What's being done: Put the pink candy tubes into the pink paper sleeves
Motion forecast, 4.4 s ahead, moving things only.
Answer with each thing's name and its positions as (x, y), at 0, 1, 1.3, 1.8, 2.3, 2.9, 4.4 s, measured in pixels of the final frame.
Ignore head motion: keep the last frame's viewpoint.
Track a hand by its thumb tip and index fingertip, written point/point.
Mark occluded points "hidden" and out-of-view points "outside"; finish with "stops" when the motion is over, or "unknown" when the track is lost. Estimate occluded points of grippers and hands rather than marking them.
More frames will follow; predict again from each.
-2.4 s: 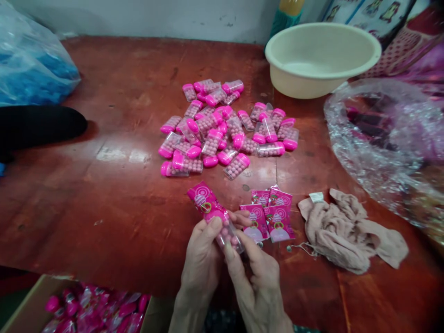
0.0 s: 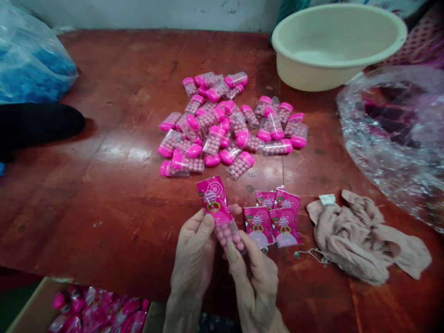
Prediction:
pink printed sleeve: (214, 202) (221, 207) (221, 200) (214, 206) (224, 207) (221, 210) (217, 217)
left hand: (218, 209)/(227, 209) (228, 222)/(234, 219) (215, 217)/(225, 216) (214, 217)/(217, 226) (228, 223)/(231, 225) (234, 218)/(241, 219) (220, 222)/(233, 221)
right hand: (233, 250)/(230, 234) (239, 255)/(234, 238) (241, 240)/(231, 243) (235, 251)/(231, 236) (228, 251)/(228, 236) (224, 249)/(221, 242) (233, 256)/(221, 264)

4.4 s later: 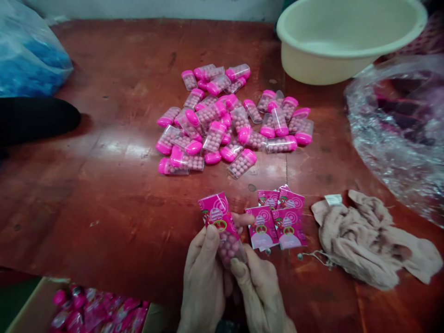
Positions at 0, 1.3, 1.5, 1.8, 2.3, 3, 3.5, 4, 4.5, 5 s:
pink printed sleeve: (262, 228) (262, 228) (262, 228) (262, 228) (262, 228) (259, 226) (264, 233) (258, 243) (248, 246) (241, 240)
right hand: (235, 260)/(221, 267) (352, 261)/(345, 242) (351, 251)/(337, 239) (262, 228)/(265, 225) (262, 227)/(267, 219) (268, 223)/(269, 216) (278, 231)/(278, 217) (267, 252)/(265, 235) (262, 249)/(255, 267) (248, 243)/(251, 245)

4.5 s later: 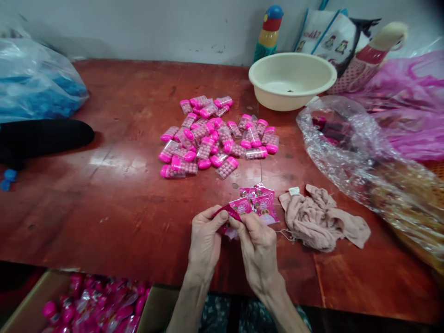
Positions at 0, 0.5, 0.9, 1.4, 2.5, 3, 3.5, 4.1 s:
pink printed sleeve: (228, 219) (224, 217) (221, 212) (214, 226) (183, 209) (174, 208) (188, 208) (197, 208)
pink-capped clear candy tube: (227, 167) (227, 167) (227, 167) (227, 167) (227, 163) (226, 193) (222, 212) (223, 210)
left hand: (232, 212)/(229, 214) (221, 208)/(219, 215) (220, 213)/(215, 208) (206, 213)/(205, 229) (181, 205)/(179, 202) (169, 205)/(169, 200) (189, 208)/(187, 202) (193, 203)/(203, 195)
right hand: (237, 219)/(233, 233) (229, 219)/(231, 221) (231, 216)/(225, 224) (220, 224)/(222, 227) (218, 170)/(223, 162) (224, 196)/(222, 187) (219, 222)/(220, 201) (230, 218)/(222, 200)

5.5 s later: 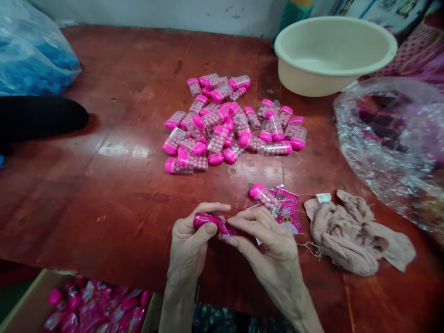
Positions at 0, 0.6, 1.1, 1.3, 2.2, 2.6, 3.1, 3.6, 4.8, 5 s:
pink printed sleeve: (213, 225) (215, 222) (224, 230) (228, 233) (215, 215) (218, 219) (224, 226) (222, 220) (224, 227) (228, 229)
pink-capped clear candy tube: (264, 197) (264, 197) (264, 197) (264, 197) (270, 202) (263, 230) (261, 233) (253, 227) (258, 236) (257, 239)
left hand: (217, 222)/(222, 219) (215, 218)/(221, 215) (224, 228)/(228, 222) (229, 247)/(228, 222) (204, 213)/(203, 209) (212, 217)/(214, 212) (219, 218)/(228, 212) (222, 221)/(231, 209) (233, 238)/(239, 220) (236, 242)/(241, 222)
right hand: (231, 234)/(226, 223) (244, 220)/(235, 218) (243, 223)/(231, 224) (247, 222)/(235, 222) (267, 211)/(267, 204) (258, 242)/(254, 227) (257, 246)/(255, 242) (255, 222)/(257, 227) (256, 250)/(247, 223) (254, 244)/(249, 225)

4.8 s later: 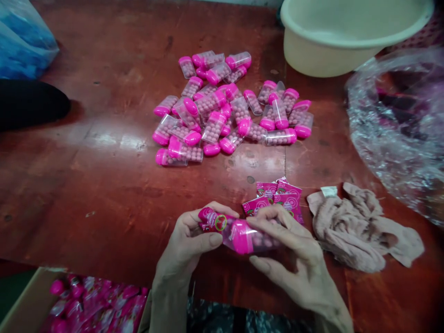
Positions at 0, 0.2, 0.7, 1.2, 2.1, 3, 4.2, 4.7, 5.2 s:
pink printed sleeve: (218, 226) (222, 227) (221, 224) (218, 210) (229, 203) (219, 206) (214, 200) (224, 198) (218, 204)
pink-capped clear candy tube: (255, 238) (254, 241) (255, 229) (252, 222) (258, 225) (242, 235) (234, 219) (238, 221) (234, 224)
left hand: (227, 238)/(234, 218) (230, 243)/(237, 220) (233, 238)/(237, 217) (226, 217)/(211, 191) (245, 221)/(245, 217) (228, 219)/(236, 218) (220, 211)/(235, 214) (225, 220)/(237, 222) (225, 216)/(234, 211)
right hand: (253, 250)/(243, 222) (251, 244)/(246, 223) (248, 232)/(257, 207) (245, 221)/(254, 214) (252, 225)/(268, 216) (242, 240)/(241, 227) (239, 228)/(235, 224) (239, 230)/(237, 221) (234, 234)/(230, 226)

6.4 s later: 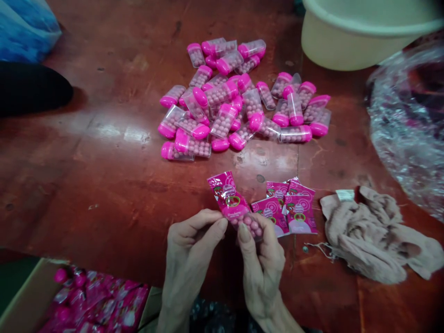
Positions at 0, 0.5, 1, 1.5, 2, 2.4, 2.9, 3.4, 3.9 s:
pink-capped clear candy tube: (244, 218) (247, 216) (246, 217) (245, 218) (253, 224) (248, 220) (250, 223) (237, 219) (235, 225)
left hand: (227, 224)/(233, 218) (231, 218)/(234, 228) (231, 227)/(240, 221) (226, 219)/(230, 234) (234, 225)/(242, 236) (233, 216)/(239, 210) (246, 221)/(246, 217) (237, 221)/(238, 205) (237, 225)/(236, 212)
right hand: (244, 230)/(243, 220) (248, 221)/(244, 222) (248, 223)/(244, 226) (245, 226)/(241, 220) (251, 233)/(251, 221) (247, 231)/(245, 220) (246, 235)/(246, 222) (248, 220)/(245, 196) (244, 226)/(239, 214)

